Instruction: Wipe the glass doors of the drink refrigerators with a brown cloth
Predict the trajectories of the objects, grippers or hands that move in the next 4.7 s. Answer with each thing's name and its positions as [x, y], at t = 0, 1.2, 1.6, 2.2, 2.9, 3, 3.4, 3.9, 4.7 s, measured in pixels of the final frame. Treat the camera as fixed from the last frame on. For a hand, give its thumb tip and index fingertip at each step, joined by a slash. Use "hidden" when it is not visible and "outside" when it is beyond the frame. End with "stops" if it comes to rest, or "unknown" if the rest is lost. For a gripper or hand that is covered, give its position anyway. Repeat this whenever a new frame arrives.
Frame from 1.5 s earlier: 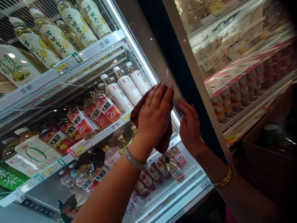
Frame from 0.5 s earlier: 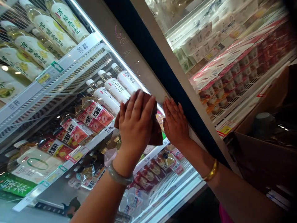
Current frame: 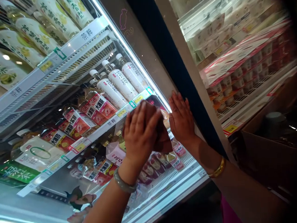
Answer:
brown cloth: [151, 127] [151, 155] [135, 160] [149, 162] [124, 159] [112, 163] [117, 162] [104, 168] [140, 163]
left hand: [155, 129]/[162, 115] [157, 157]/[145, 145] [147, 164]/[135, 151] [153, 165]/[153, 156] [134, 161]/[121, 154] [124, 164]/[102, 160] [128, 165]/[112, 159] [117, 168]/[94, 165] [145, 161]/[140, 153]
right hand: [170, 114]/[169, 97] [154, 135]/[145, 126] [158, 134]/[145, 128] [158, 135]/[145, 127] [153, 142]/[142, 133] [152, 142]/[141, 135] [150, 147]/[139, 137] [151, 148]/[140, 138] [150, 147]/[141, 136]

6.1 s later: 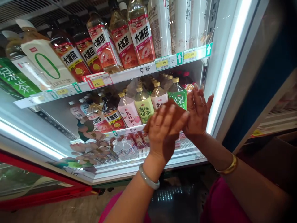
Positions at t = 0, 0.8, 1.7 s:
brown cloth: [169, 120] [136, 109] [140, 114]
left hand: [171, 124]/[182, 111] [142, 118]/[134, 96] [147, 124]/[138, 104]

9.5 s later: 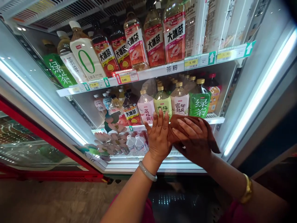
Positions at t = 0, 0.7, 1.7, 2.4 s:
brown cloth: [191, 132] [214, 116] [229, 99] [213, 113]
left hand: [168, 130]/[166, 114] [169, 129]/[170, 114] [176, 119]/[174, 100] [178, 121]/[184, 100]
right hand: [176, 138]/[173, 131] [195, 124]/[195, 114] [208, 114]/[231, 91] [202, 118]/[206, 104]

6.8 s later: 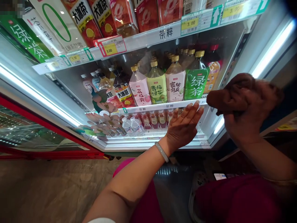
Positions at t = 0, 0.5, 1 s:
brown cloth: [237, 96] [228, 95] [218, 93]
left hand: [190, 125]/[201, 109] [191, 112]/[193, 92] [190, 107]/[190, 84]

